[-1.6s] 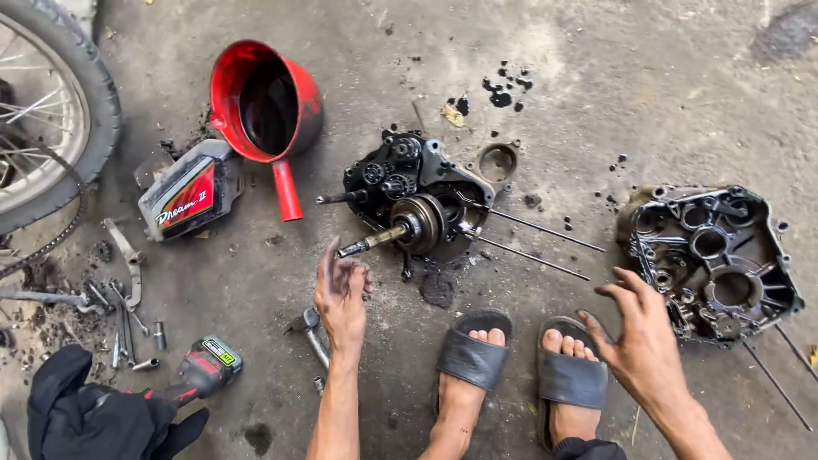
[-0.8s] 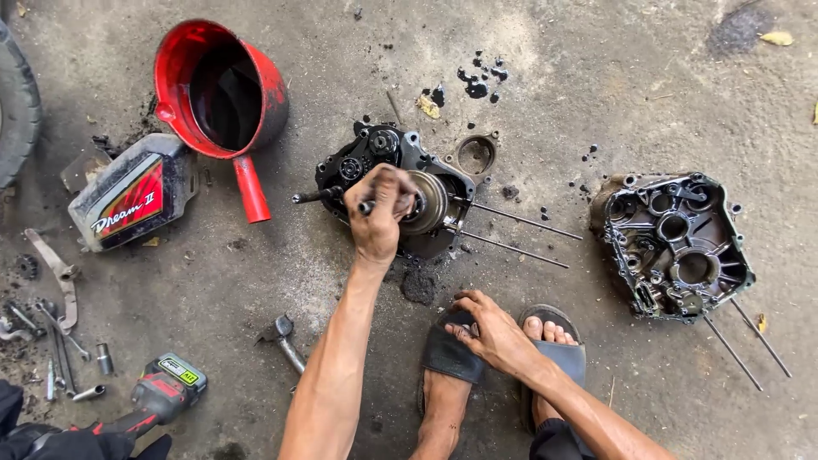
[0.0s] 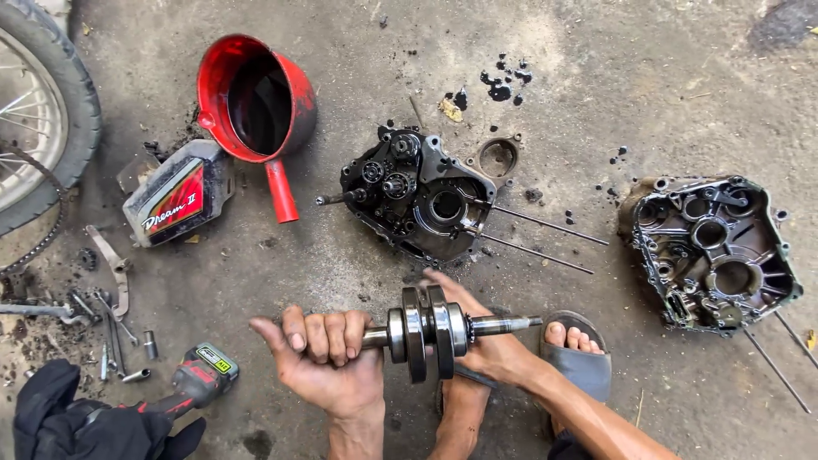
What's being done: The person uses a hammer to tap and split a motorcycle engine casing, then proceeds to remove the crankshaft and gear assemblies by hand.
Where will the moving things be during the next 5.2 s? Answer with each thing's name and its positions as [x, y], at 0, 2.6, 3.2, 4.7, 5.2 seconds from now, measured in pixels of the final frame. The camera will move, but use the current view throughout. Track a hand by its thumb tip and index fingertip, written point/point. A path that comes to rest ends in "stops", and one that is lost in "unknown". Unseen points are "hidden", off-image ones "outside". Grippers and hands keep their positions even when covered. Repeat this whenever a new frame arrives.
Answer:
steel crankshaft: [427, 333] [592, 254] [648, 96] [650, 75] [650, 75]
left hand: [253, 324]/[299, 348] [747, 371]/[806, 230] [469, 289]/[456, 250] [415, 285]/[401, 261] [398, 202]/[376, 177]
right hand: [436, 353]/[431, 280] [695, 333]/[686, 327] [720, 51]/[715, 43] [567, 275]/[572, 263] [541, 296]/[548, 285]

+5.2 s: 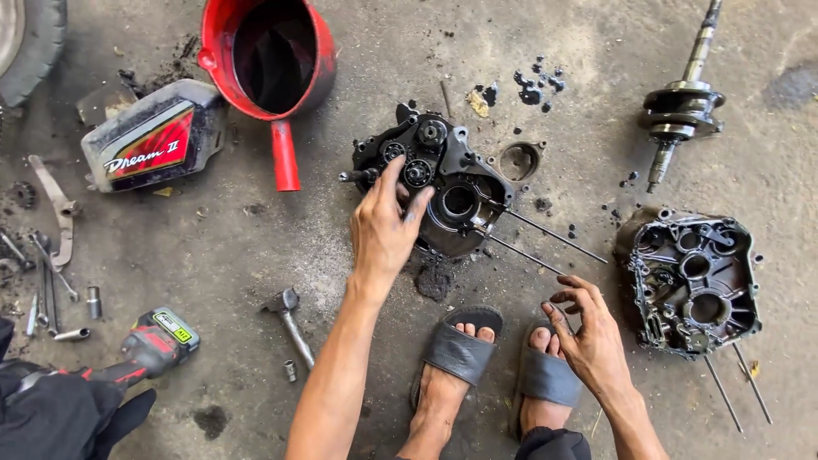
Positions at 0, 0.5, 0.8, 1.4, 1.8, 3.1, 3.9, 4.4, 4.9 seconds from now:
transmission shaft with small gears: [417, 172] [417, 171] [421, 165] [433, 284] [504, 317] [529, 355] [529, 355] [526, 361] [522, 362]
left hand: [428, 195]/[405, 164] [428, 174]/[416, 172] [434, 171]/[417, 173] [384, 303]/[388, 287] [443, 321]/[451, 301] [468, 365]/[472, 343] [482, 376]/[482, 357] [471, 384]/[472, 366] [468, 380]/[473, 361]
right hand: [547, 310]/[554, 299] [555, 315]/[562, 291] [559, 316]/[568, 293] [536, 329]/[528, 285] [564, 340]/[563, 301] [574, 384]/[558, 332] [562, 377]/[551, 327] [572, 384]/[557, 307] [571, 389]/[567, 308]

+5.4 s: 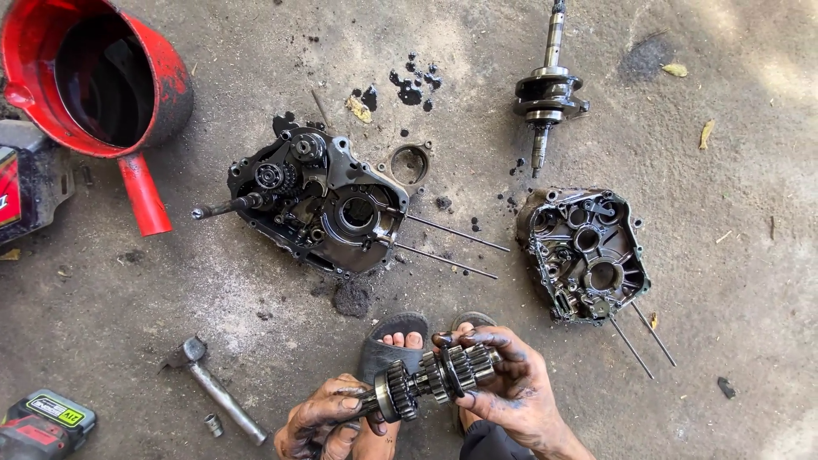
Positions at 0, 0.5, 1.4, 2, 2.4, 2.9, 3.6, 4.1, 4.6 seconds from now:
transmission shaft with small gears: [422, 382] [418, 385] [423, 372] [417, 358] [407, 362] [411, 400] [359, 347] [271, 357] [419, 294]
left hand: [351, 424]/[357, 409] [346, 426]/[349, 408] [356, 399]/[374, 376] [359, 396]/[373, 382] [350, 405]/[363, 389] [342, 392]/[371, 386] [321, 374]/[333, 370] [290, 368]/[289, 357] [437, 327]/[431, 307]
right hand: [462, 401]/[467, 341] [461, 405]/[465, 348] [451, 403]/[467, 314] [440, 383]/[465, 311] [431, 382]/[449, 310] [423, 445]/[465, 342] [429, 357]/[462, 279] [433, 345]/[431, 335] [433, 316]/[425, 290]

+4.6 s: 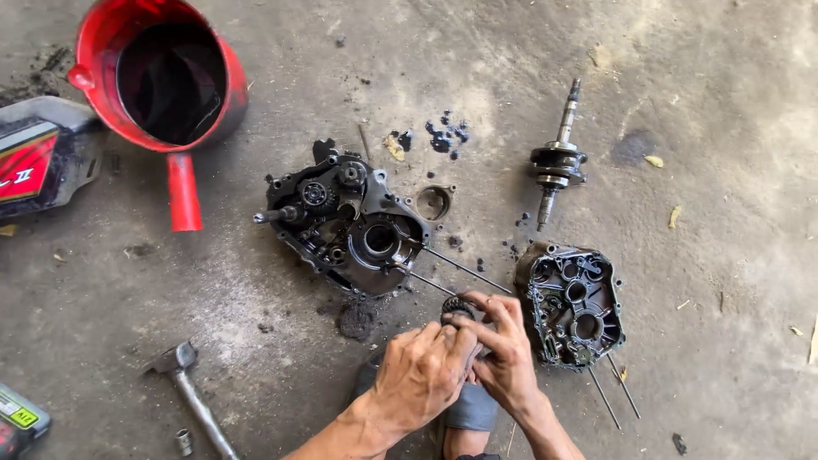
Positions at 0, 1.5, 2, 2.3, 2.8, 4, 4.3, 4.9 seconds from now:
transmission shaft with small gears: [458, 314] [492, 205] stops
long kickstarter spindle with end gear: [276, 215] [276, 215] [276, 215] [274, 216] [265, 227] [376, 339] [398, 343] [395, 346]
left hand: [470, 347]/[466, 327] [363, 251]/[333, 235] [309, 242]/[290, 233] [284, 225]/[263, 202] [268, 232]/[263, 222] [294, 357]/[311, 342] [333, 358]/[343, 339] [366, 347]/[363, 320]
right hand: [455, 339]/[450, 314] [490, 238]/[481, 225] [487, 259]/[480, 225] [464, 267]/[463, 227] [465, 287]/[470, 253] [456, 357]/[438, 315] [467, 365]/[462, 321] [446, 367]/[446, 343]

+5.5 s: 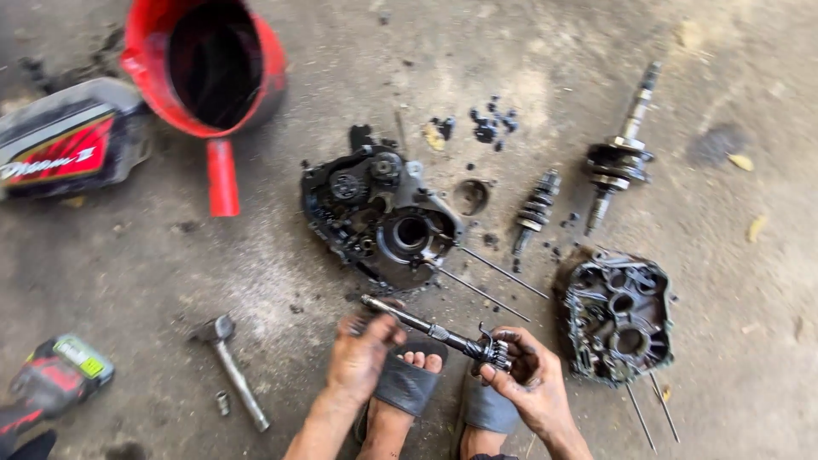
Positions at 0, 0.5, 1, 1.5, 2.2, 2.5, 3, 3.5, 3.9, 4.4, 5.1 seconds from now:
long kickstarter spindle with end gear: [438, 332] [677, 323] [512, 351] [280, 350] [203, 320] stops
transmission shaft with large gears: [346, 187] [346, 187] [346, 187] [346, 187] [346, 187] [352, 179] [351, 187] [355, 183] [357, 183] [356, 190] [349, 205]
left hand: [394, 322]/[391, 319] [536, 272]/[556, 237] [474, 357]/[487, 321] [275, 378]/[285, 386] [342, 199]/[310, 161] [335, 174]/[317, 179] [333, 157]/[316, 185] [348, 168]/[320, 187] [349, 166]/[318, 184] [350, 165]/[326, 181] [341, 176]/[324, 175]
right hand: [485, 369]/[493, 341] [697, 384]/[681, 367] [542, 366]/[543, 343] [481, 321]/[493, 278] [487, 314]/[509, 272] [457, 258]/[464, 207] [395, 195]/[377, 149] [390, 188]/[378, 153] [382, 183]/[374, 153] [380, 187]/[377, 156] [376, 188]/[370, 153]

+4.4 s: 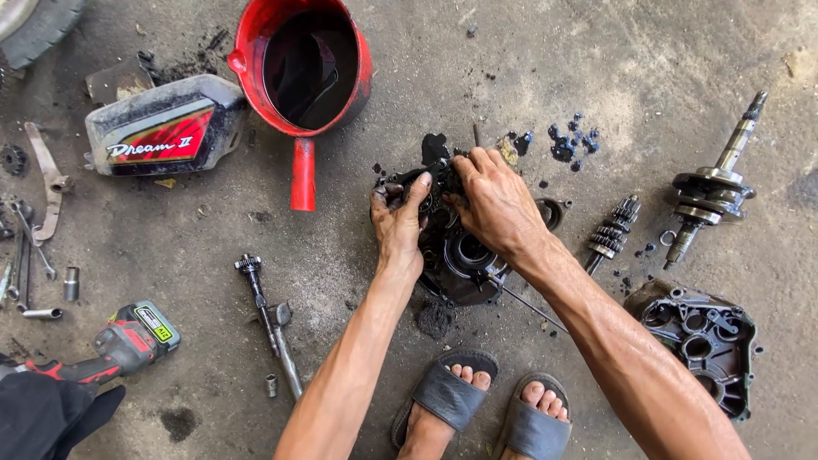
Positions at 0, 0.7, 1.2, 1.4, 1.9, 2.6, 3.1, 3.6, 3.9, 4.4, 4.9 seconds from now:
transmission shaft with large gears: [427, 198] [420, 213] [454, 253] [513, 333] [525, 355] [498, 371] [514, 379] [506, 377] [506, 373] [507, 372] [514, 363]
gear shift drum with forks: [452, 183] [450, 185] [483, 225] [551, 300] [587, 317] [671, 312] [666, 325] [668, 331] [662, 335] [671, 354] [744, 360]
left hand: [431, 175]/[400, 187] [424, 185]/[402, 182] [452, 245]/[472, 199] [487, 302]/[519, 301] [505, 310]/[536, 328] [479, 330]/[521, 343] [499, 362]/[528, 320] [493, 366]/[514, 321] [494, 365]/[517, 319] [496, 364]/[521, 320] [486, 330]/[530, 322]
right hand: [454, 198]/[455, 167] [455, 200]/[453, 165] [481, 250]/[481, 188] [540, 311]/[511, 262] [603, 332]/[569, 290] [685, 299]/[684, 299] [697, 314]/[674, 297] [700, 343]/[660, 312] [694, 348]/[649, 326] [717, 366]/[658, 335] [771, 370]/[734, 365]

